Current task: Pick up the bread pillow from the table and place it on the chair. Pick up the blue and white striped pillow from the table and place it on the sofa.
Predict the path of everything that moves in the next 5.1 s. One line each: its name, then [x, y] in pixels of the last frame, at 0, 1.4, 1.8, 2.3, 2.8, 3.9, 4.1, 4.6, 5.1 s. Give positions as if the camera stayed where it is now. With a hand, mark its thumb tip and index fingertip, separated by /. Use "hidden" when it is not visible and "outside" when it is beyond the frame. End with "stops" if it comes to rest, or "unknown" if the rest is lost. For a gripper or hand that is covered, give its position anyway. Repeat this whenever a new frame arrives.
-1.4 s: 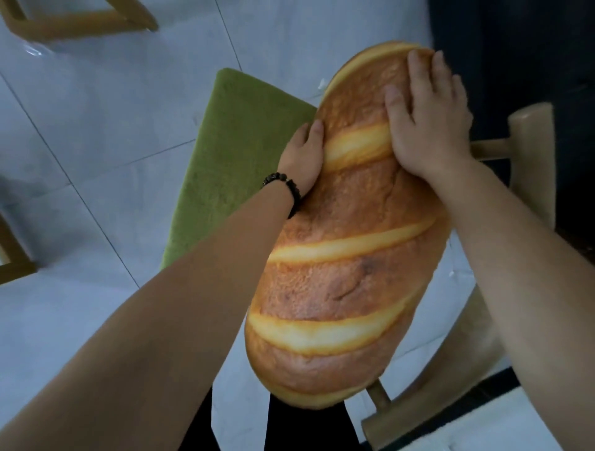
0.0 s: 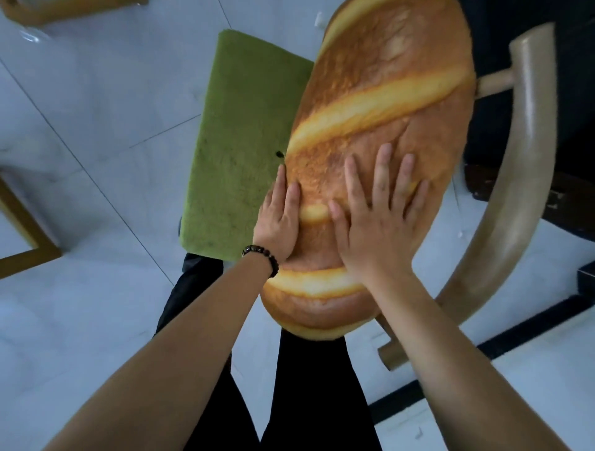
bread-shaped pillow: [370, 163] [349, 205] stops

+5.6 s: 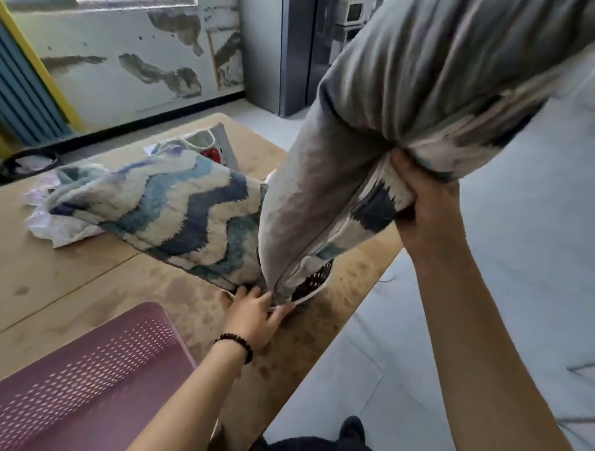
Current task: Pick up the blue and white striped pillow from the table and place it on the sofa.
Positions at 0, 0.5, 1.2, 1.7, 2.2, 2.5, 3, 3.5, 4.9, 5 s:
blue and white striped pillow: [400, 130] [522, 235] outside outside outside outside hidden hidden hidden hidden
dark perforated basket with white rim: [307, 279] [292, 255] hidden hidden hidden hidden hidden hidden hidden hidden
left hand: [290, 299]/[276, 305] [305, 300]/[289, 297] outside outside outside unknown
right hand: [383, 160]/[394, 140] [524, 250]/[539, 236] outside outside outside unknown

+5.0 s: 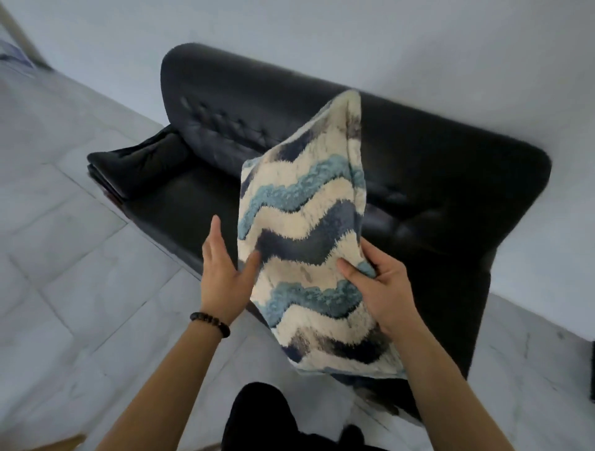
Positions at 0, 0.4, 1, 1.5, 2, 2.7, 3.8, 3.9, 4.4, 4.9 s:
blue and white striped pillow: [311, 242] [291, 202] [309, 205] [312, 209] [310, 207] [313, 209] [319, 214] [318, 215] [315, 216] [312, 203]
left hand: [258, 251]/[215, 219] [261, 205]/[272, 185] [296, 198]/[302, 183] [301, 195]/[301, 191] [292, 201]/[291, 190] [290, 230]/[297, 210] [303, 194]/[288, 188] [302, 195]/[288, 189] [297, 212]/[285, 205] [285, 212]/[285, 204]
right hand: [340, 263]/[342, 235] [301, 210]/[292, 194] [328, 212]/[343, 201] [344, 226]/[364, 220] [329, 218]/[344, 215] [313, 245]/[321, 224] [350, 216]/[369, 227] [348, 217]/[368, 230] [334, 227]/[356, 241] [310, 234]/[328, 235]

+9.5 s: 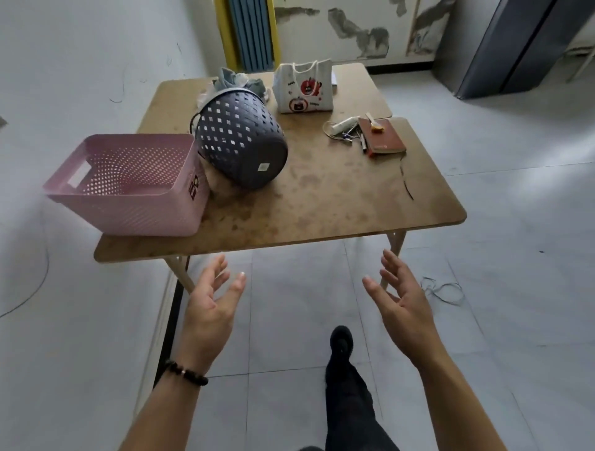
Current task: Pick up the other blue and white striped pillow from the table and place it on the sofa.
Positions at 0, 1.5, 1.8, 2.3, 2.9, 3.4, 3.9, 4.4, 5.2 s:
blue and white striped pillow: hidden [232, 93] [257, 125] [257, 58] [257, 52] outside outside [444, 284] hidden
dark perforated basket with white rim: [240, 138] [269, 157] [283, 156] [274, 155] [271, 164] [262, 156] [262, 156] hidden hidden
left hand: [239, 273]/[224, 249] [220, 89]/[223, 104] [234, 104]/[236, 121] [248, 71]/[243, 69] [249, 52]/[244, 56] outside outside [429, 151]/[441, 178] unknown
right hand: [366, 276]/[382, 247] [269, 89]/[284, 93] [308, 109]/[313, 104] [303, 145]/[308, 134] [296, 146]/[308, 133] [313, 62]/[317, 74] outside/[371, 2] [363, 340]/outside unknown

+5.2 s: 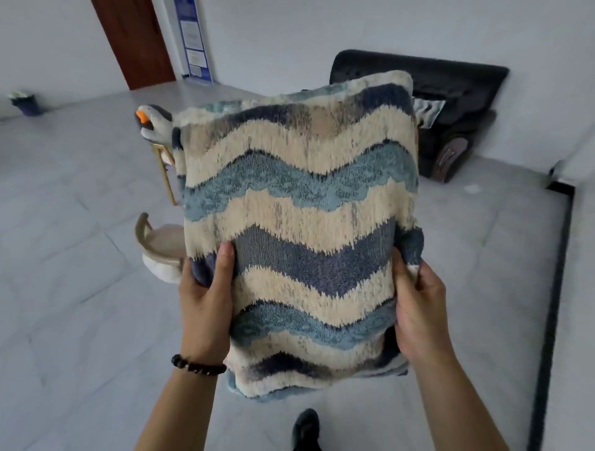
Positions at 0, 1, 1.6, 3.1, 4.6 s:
blue and white striped pillow: [302, 237] [491, 76] [523, 53] [400, 40] [364, 70]
left hand: [229, 243]/[222, 234] [465, 78]/[456, 76] [495, 57]/[492, 56] [390, 42]/[383, 43] [361, 61]/[357, 67]
right hand: [391, 253]/[382, 274] [529, 90]/[524, 94] [547, 65]/[545, 64] [411, 39]/[411, 38] [373, 77]/[374, 75]

